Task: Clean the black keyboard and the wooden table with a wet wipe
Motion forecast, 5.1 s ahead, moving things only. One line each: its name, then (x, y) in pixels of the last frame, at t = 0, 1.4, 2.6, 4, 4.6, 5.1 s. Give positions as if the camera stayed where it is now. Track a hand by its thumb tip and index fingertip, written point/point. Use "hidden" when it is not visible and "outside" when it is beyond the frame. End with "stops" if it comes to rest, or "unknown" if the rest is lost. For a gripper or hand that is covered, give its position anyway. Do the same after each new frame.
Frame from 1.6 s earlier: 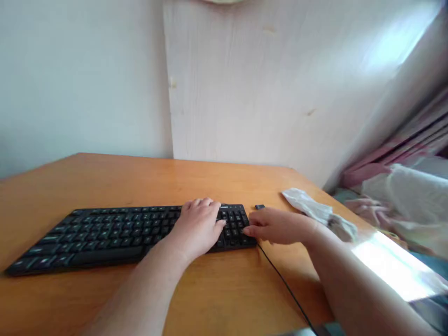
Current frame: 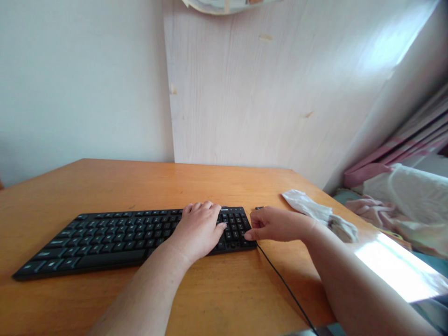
black keycap: (259, 208) (259, 208) (242, 204) (234, 204) (233, 209) (235, 208)
left hand: (224, 223)/(222, 214) (222, 214)/(218, 204) (240, 204)/(242, 199) (237, 207)/(243, 202) (237, 212)/(241, 210) (237, 209)/(241, 206)
right hand: (247, 237)/(262, 233) (263, 212)/(261, 209) (244, 205)/(242, 209) (238, 206)/(242, 212) (238, 207)/(243, 212) (242, 205)/(242, 207)

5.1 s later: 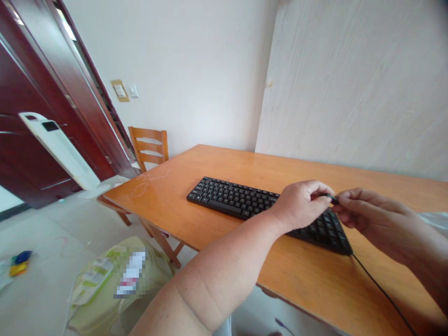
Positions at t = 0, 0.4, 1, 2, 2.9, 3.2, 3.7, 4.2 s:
black keycap: (332, 199) (327, 196) (332, 192) (335, 188) (336, 186) (333, 187) (335, 193) (328, 185)
left hand: (331, 201)/(337, 200) (324, 187)/(330, 193) (327, 185)/(334, 188) (331, 188)/(325, 185) (329, 182)/(325, 188) (327, 182)/(321, 190) (341, 193)/(336, 200) (323, 179)/(318, 188)
right hand: (340, 199)/(337, 203) (338, 195)/(332, 205) (346, 190)/(340, 202) (358, 182)/(339, 198) (351, 188)/(335, 202) (350, 189)/(336, 202) (345, 190)/(334, 202) (355, 185)/(338, 196)

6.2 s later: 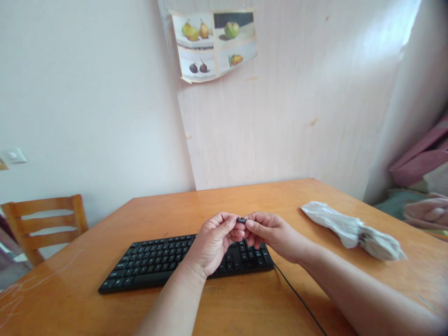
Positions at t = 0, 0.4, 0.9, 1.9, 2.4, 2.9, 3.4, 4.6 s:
left hand: (235, 218)/(238, 223) (237, 218)/(239, 225) (241, 221)/(241, 226) (245, 225)/(244, 222) (243, 223)/(242, 219) (242, 224)/(240, 220) (245, 227)/(244, 223) (247, 229)/(244, 217)
right hand: (247, 223)/(246, 233) (248, 222)/(248, 234) (244, 223)/(244, 236) (243, 227)/(244, 227) (247, 221)/(245, 226) (246, 222)/(246, 222) stops

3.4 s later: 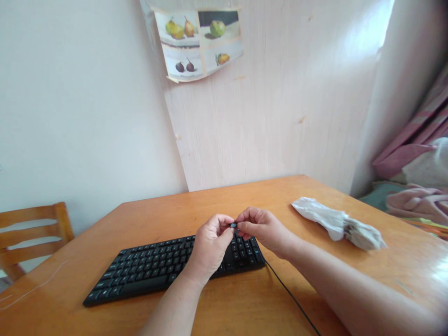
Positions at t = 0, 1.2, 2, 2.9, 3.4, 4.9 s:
left hand: (236, 227)/(235, 223) (238, 229)/(235, 217) (236, 225)/(236, 225) (238, 226)/(239, 225) (238, 224)/(240, 227) (235, 221)/(242, 231)
right hand: (237, 226)/(239, 224) (235, 226)/(239, 223) (237, 224)/(239, 220) (242, 215)/(242, 221) stops

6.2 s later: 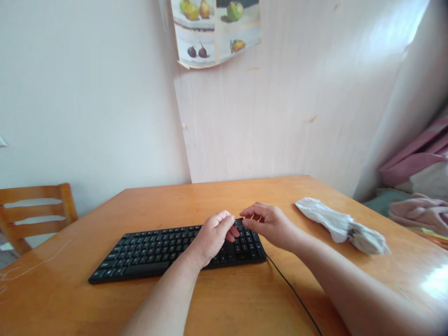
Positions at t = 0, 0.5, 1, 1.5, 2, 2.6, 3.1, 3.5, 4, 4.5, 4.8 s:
black keycap: (239, 221) (239, 216) (239, 221) (242, 224) (255, 242) (254, 248) stops
left hand: (235, 216)/(237, 229) (239, 216)/(238, 220) (238, 218)/(237, 224) (238, 219)/(237, 229) (233, 224)/(231, 224) (236, 241)/(237, 229) (235, 247)/(238, 233) (237, 248)/(239, 234) (237, 247)/(239, 233) (240, 251)/(240, 233) (242, 255)/(241, 234)
right hand: (245, 223)/(241, 219) (246, 220)/(242, 217) (244, 224)/(240, 218) (246, 229)/(244, 226) (253, 250)/(250, 250) (253, 256)/(252, 255) (252, 257)/(252, 256) (251, 258)/(251, 257) (252, 256)/(252, 255) (251, 258)/(252, 257) (251, 258)/(252, 259)

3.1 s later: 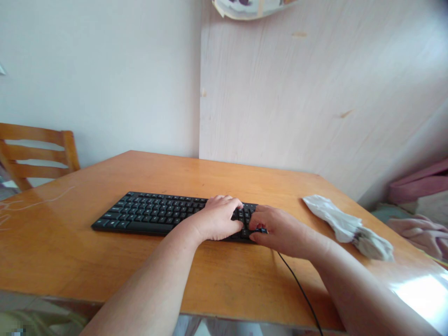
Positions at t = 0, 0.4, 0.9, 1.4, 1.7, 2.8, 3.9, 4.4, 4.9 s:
left hand: (240, 224)/(244, 212) (241, 226)/(244, 213) (241, 225)/(244, 212) (244, 229)/(245, 213) (246, 232)/(246, 214) (243, 232)/(244, 209) (242, 229)/(244, 208) (240, 225)/(243, 205) (242, 231)/(244, 207)

